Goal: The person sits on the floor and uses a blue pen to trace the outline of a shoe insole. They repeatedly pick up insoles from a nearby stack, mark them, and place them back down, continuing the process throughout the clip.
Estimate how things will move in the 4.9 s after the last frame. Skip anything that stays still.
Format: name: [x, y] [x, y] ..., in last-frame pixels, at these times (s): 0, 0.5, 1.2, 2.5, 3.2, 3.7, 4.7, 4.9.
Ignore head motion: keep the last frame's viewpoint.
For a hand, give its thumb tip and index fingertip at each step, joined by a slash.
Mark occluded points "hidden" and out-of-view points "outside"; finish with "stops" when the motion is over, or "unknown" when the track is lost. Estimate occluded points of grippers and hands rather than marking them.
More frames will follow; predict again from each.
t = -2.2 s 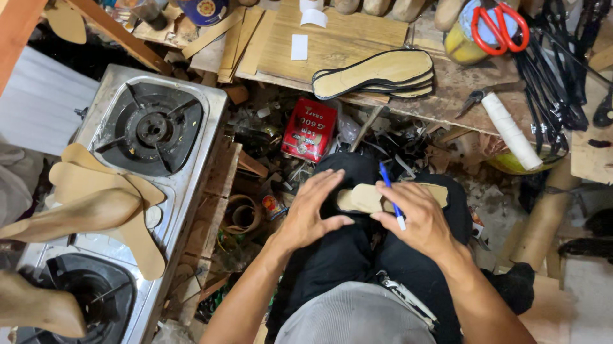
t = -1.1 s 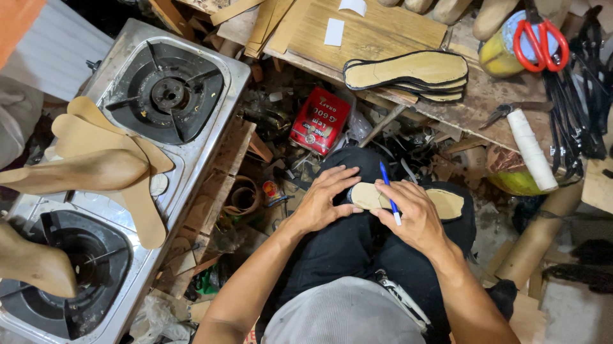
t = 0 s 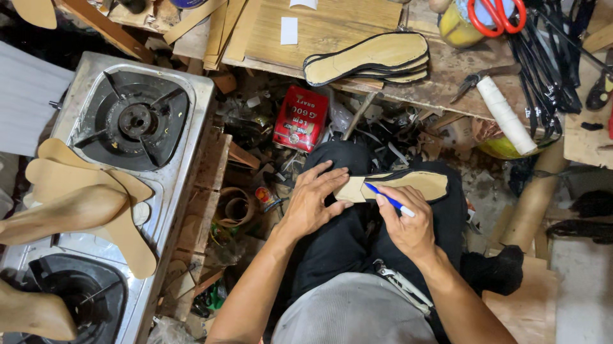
blue pen with white end: [390, 200] [395, 215] [373, 229] [411, 198] [372, 179] [365, 179] [385, 196] [382, 196]
small cardboard heel template: [351, 189] [350, 189] [348, 182] [366, 175] [347, 186] stops
tan insole with black edge: [395, 186] [392, 187] [390, 182] [365, 52] stops
left hand: [348, 207]/[346, 176] [348, 207]/[347, 177] [341, 199]/[345, 181] [356, 191]/[362, 154] [339, 208]/[333, 169] [339, 208]/[335, 171] [341, 206]/[343, 184] [340, 206]/[342, 184]
right hand: [379, 196]/[379, 188] [382, 213]/[383, 204] [368, 235]/[362, 221] [388, 214]/[397, 189] [360, 204]/[362, 172] [354, 203]/[354, 172] [377, 194]/[377, 185] [372, 195]/[373, 187]

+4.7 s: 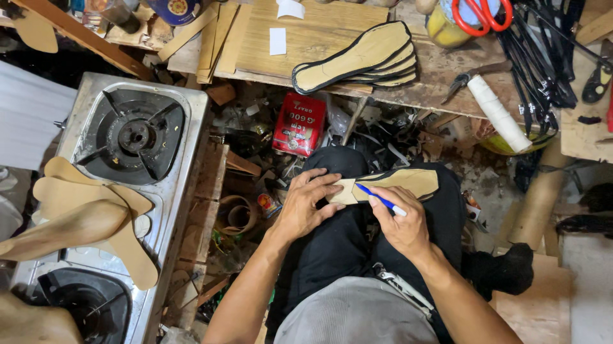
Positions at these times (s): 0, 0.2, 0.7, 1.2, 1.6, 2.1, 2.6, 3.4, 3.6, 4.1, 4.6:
blue pen with white end: [380, 200] [378, 199] [379, 204] [374, 213] [374, 230] [360, 231] [358, 226] [359, 216] [365, 214] [375, 210] [372, 205]
small cardboard heel template: [342, 191] [341, 191] [342, 190] [342, 191] [344, 189] [343, 178] [340, 176] [338, 163] [340, 165] [346, 169] [369, 155]
bunch of tan insoles with black edges: [385, 186] [384, 185] [385, 185] [384, 185] [384, 186] [382, 179] [379, 180] [374, 176] [376, 177] [384, 178] [385, 176]
left hand: [339, 210]/[340, 188] [338, 210]/[339, 189] [339, 210]/[340, 188] [338, 210]/[340, 188] [336, 206]/[339, 192] [338, 193]/[335, 178] [337, 190]/[335, 175] [332, 163]/[330, 160] [333, 168]/[333, 162] [342, 181]/[340, 165] [359, 175]/[358, 150]
right hand: [373, 198]/[372, 189] [368, 199]/[368, 191] [368, 202]/[370, 193] [365, 214]/[366, 204] [365, 235]/[363, 220] [354, 238]/[348, 222] [351, 234]/[345, 219] [353, 223]/[349, 209] [359, 220]/[354, 206] [369, 219]/[361, 204] [367, 213]/[362, 199]

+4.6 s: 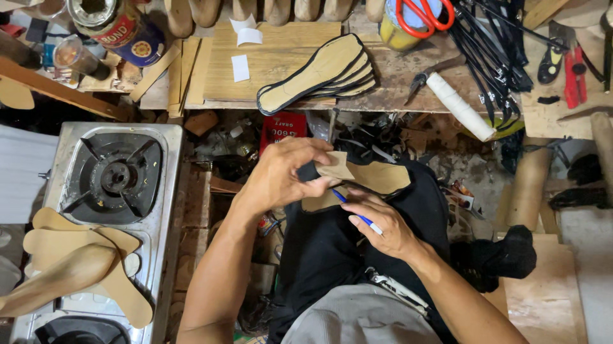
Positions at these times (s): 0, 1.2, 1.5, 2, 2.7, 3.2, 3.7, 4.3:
blue pen with white end: [356, 211] [420, 210] [440, 228] [437, 204] [414, 197] [412, 198] [403, 202] [394, 206]
small cardboard heel template: [334, 166] [392, 243] [420, 249] [411, 251] hidden hidden hidden hidden
bunch of tan insoles with black edges: [362, 182] [352, 195] [357, 193] [394, 213] [368, 242] [368, 243] [360, 242] [354, 242]
left hand: [332, 186]/[327, 162] [387, 259]/[392, 231] [356, 203]/[349, 169] [377, 242]/[371, 214] [374, 238]/[372, 205] [371, 241]/[370, 202] [376, 227]/[382, 191] [367, 237]/[371, 201]
right hand: [353, 219]/[346, 206] [402, 227]/[410, 201] [423, 240]/[428, 218] [403, 226]/[429, 194] [399, 229]/[406, 194] [392, 228]/[401, 191] [370, 243]/[391, 192] [361, 249]/[377, 201]

